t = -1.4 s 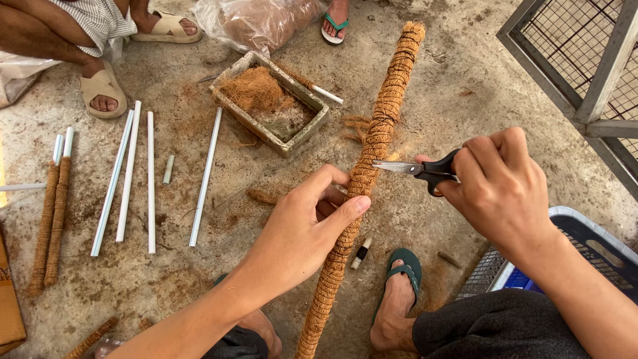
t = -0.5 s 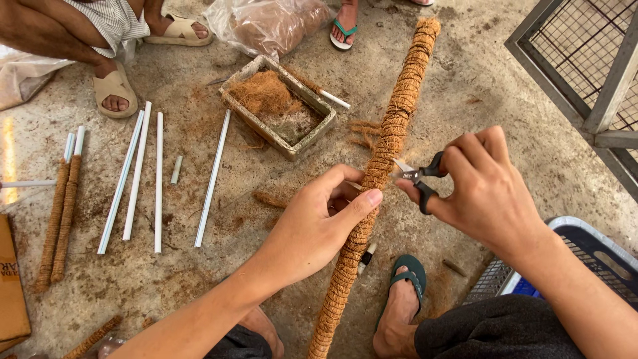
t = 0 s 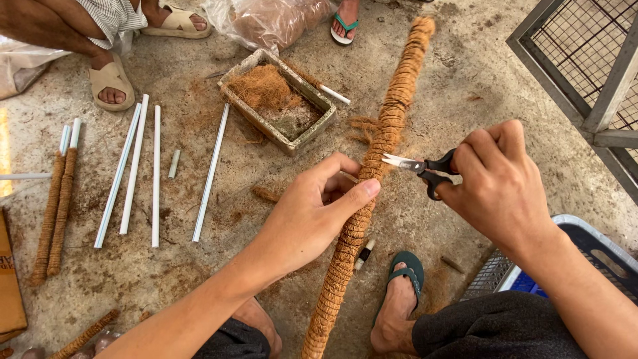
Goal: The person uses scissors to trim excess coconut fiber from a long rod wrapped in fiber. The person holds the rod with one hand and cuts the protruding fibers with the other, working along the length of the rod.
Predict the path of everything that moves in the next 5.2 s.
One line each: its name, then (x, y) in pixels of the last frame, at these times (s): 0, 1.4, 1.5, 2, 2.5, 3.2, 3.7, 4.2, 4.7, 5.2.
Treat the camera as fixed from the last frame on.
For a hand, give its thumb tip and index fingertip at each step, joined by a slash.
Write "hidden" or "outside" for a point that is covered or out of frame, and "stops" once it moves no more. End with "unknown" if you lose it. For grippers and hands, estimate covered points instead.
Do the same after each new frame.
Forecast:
coconut fiber wrapped rod: (360, 213) (370, 190) (373, 189) (365, 181) (361, 179) (361, 176) (357, 179) (341, 176) (354, 166) (344, 161)
black-handled scissors: (426, 169) (419, 174) (424, 175) (420, 169) (416, 174) (411, 177) (403, 185) (403, 186) (390, 227) (385, 228)
left hand: (375, 187)/(371, 194) (378, 192)/(373, 193) (380, 194)/(374, 194) (370, 190)/(368, 188) (366, 187)/(362, 189) (361, 189)/(362, 185) (358, 189)/(360, 186) (344, 170)/(349, 165) (356, 182)/(350, 159) (341, 162)/(339, 145)
right hand: (451, 175)/(465, 171) (430, 185)/(453, 173) (438, 180)/(457, 173) (422, 180)/(454, 169) (440, 174)/(452, 175) (426, 175)/(443, 181) (398, 178)/(431, 180) (395, 189)/(423, 184) (363, 240)/(379, 207) (363, 232)/(385, 211)

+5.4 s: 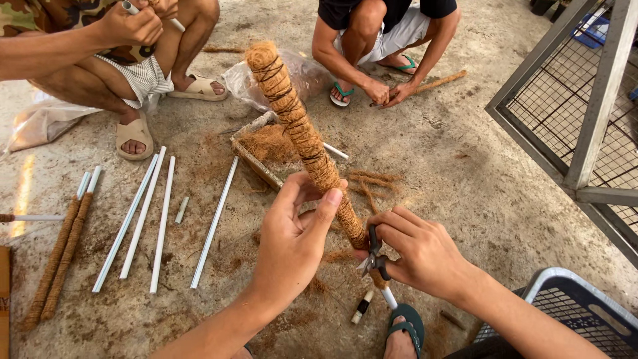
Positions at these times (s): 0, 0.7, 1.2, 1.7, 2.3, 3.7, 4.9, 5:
coconut fiber wrapped rod: (338, 199) (326, 196) (335, 188) (359, 179) (343, 184) (340, 180) (314, 166) (314, 166)
black-handled scissors: (374, 256) (385, 238) (401, 252) (410, 248) (398, 212) (390, 234) (380, 235) (381, 234)
left hand: (335, 196)/(335, 184) (323, 194)/(320, 170) (341, 199)/(337, 175) (377, 232)/(371, 227) (340, 198)/(360, 192) (333, 200)/(357, 181) (306, 178)/(330, 159) (305, 178)/(329, 158)
right hand: (364, 259)/(378, 236) (372, 239)/(388, 220) (378, 233)/(395, 223) (382, 237)/(397, 224) (373, 219)/(398, 207) (374, 241)/(391, 224) (381, 233)/(409, 231) (383, 231)/(410, 230)

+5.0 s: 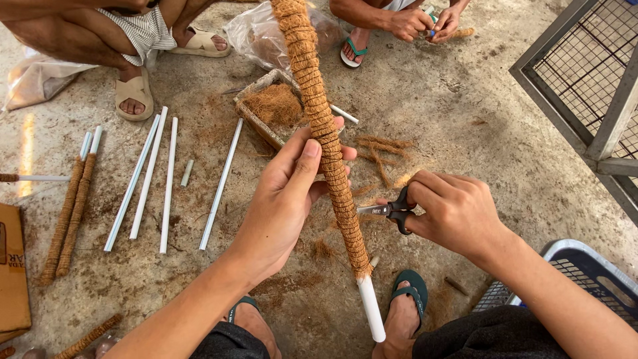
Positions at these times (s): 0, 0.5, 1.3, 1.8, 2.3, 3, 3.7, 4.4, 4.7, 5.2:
coconut fiber wrapped rod: (325, 133) (320, 134) (314, 134) (301, 133) (262, 145) (199, 155) (267, 138) (422, 176) (439, 187) (421, 187)
black-handled scissors: (393, 209) (385, 215) (381, 212) (372, 215) (338, 211) (335, 197) (311, 206) (441, 215) (485, 246) (487, 272)
left hand: (315, 146)/(343, 125) (309, 145)/(335, 123) (303, 143)/(327, 123) (291, 135)/(315, 127) (256, 143)/(282, 140) (215, 171)/(213, 164) (274, 235)/(251, 206) (383, 192)/(387, 169) (401, 192)/(406, 172) (396, 206)/(405, 181)
right hand: (395, 207)/(424, 207) (394, 218)/(415, 206) (400, 210)/(412, 204) (391, 216)/(401, 210) (362, 218)/(370, 208) (340, 212)/(356, 200) (326, 214)/(336, 204) (429, 238)/(465, 245) (471, 264)/(505, 277) (476, 289)/(508, 301)

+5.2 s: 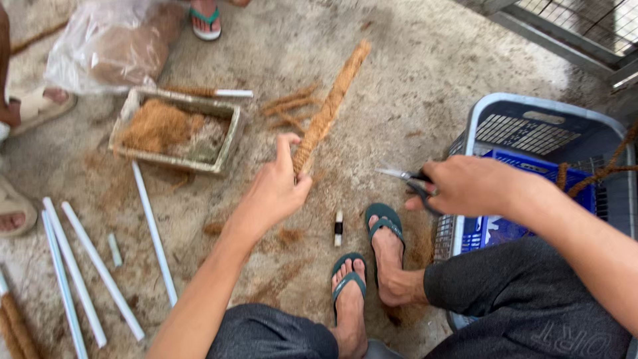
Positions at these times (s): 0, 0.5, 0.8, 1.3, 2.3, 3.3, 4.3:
coconut fiber wrapped rod: (311, 140) (340, 164) (333, 184) (392, 266) (401, 196) (406, 195) (411, 198)
black-handled scissors: (413, 181) (389, 182) (408, 213) (464, 238) (430, 184) (448, 185) (434, 198)
left hand: (300, 176)/(292, 143) (350, 174)/(342, 155) (348, 198)/(335, 166) (399, 277)/(409, 257) (404, 228)/(407, 223) (417, 224)/(406, 213) (420, 222)/(411, 214)
right hand: (412, 205)/(443, 193) (411, 207)/(419, 175) (432, 215)/(436, 189) (448, 192)/(468, 200) (421, 174)/(451, 161) (436, 163)/(468, 178) (426, 202)/(453, 189)

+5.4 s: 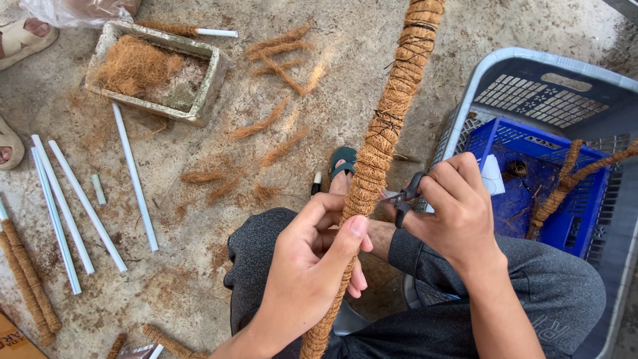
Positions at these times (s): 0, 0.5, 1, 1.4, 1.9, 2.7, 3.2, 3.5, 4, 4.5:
coconut fiber wrapped rod: (363, 194) (351, 196) (355, 196) (353, 197) (363, 199) (418, 211) (394, 200) (383, 198) (380, 211) (374, 212)
black-handled scissors: (403, 198) (401, 194) (400, 193) (401, 193) (397, 190) (451, 177) (425, 189) (423, 190) (420, 192) (408, 192)
left hand: (360, 226)/(364, 217) (357, 218)/(355, 213) (359, 222)/(356, 214) (363, 222)/(352, 213) (373, 222)/(359, 210) (425, 235)/(401, 210) (390, 215)/(398, 206) (378, 213)/(393, 214) (389, 234)/(381, 206) (387, 228)/(372, 228)
right hand: (396, 201)/(425, 196) (402, 189)/(426, 202) (389, 188)/(422, 194) (401, 197)/(426, 203) (393, 195)/(420, 193) (431, 193)/(434, 174) (432, 197)/(448, 201) (412, 183)/(447, 192) (418, 176)/(449, 200) (414, 189)/(441, 194)

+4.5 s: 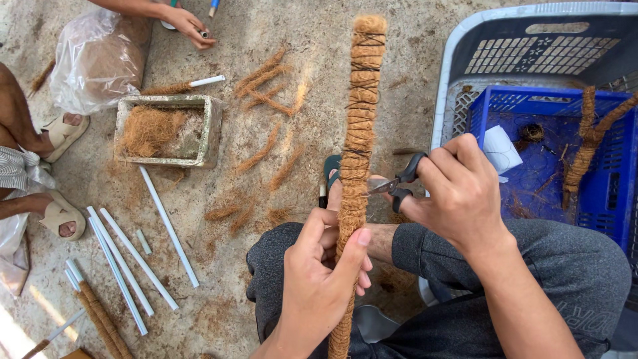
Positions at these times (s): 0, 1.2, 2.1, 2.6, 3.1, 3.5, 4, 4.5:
black-handled scissors: (395, 185) (392, 186) (394, 183) (396, 175) (398, 177) (402, 172) (412, 173) (413, 173)
left hand: (365, 233)/(355, 234) (359, 229)/(344, 188) (363, 227)/(351, 205) (361, 223)/(347, 206) (368, 226)/(348, 205) (370, 225)/(346, 204) (378, 228)/(348, 205) (377, 230)/(354, 208)
right hand: (403, 181)/(428, 182) (408, 191)/(428, 183) (419, 190)/(432, 183) (412, 180)/(433, 185) (415, 184)/(432, 178) (419, 174)/(434, 180) (413, 166)/(438, 182) (415, 170)/(436, 180)

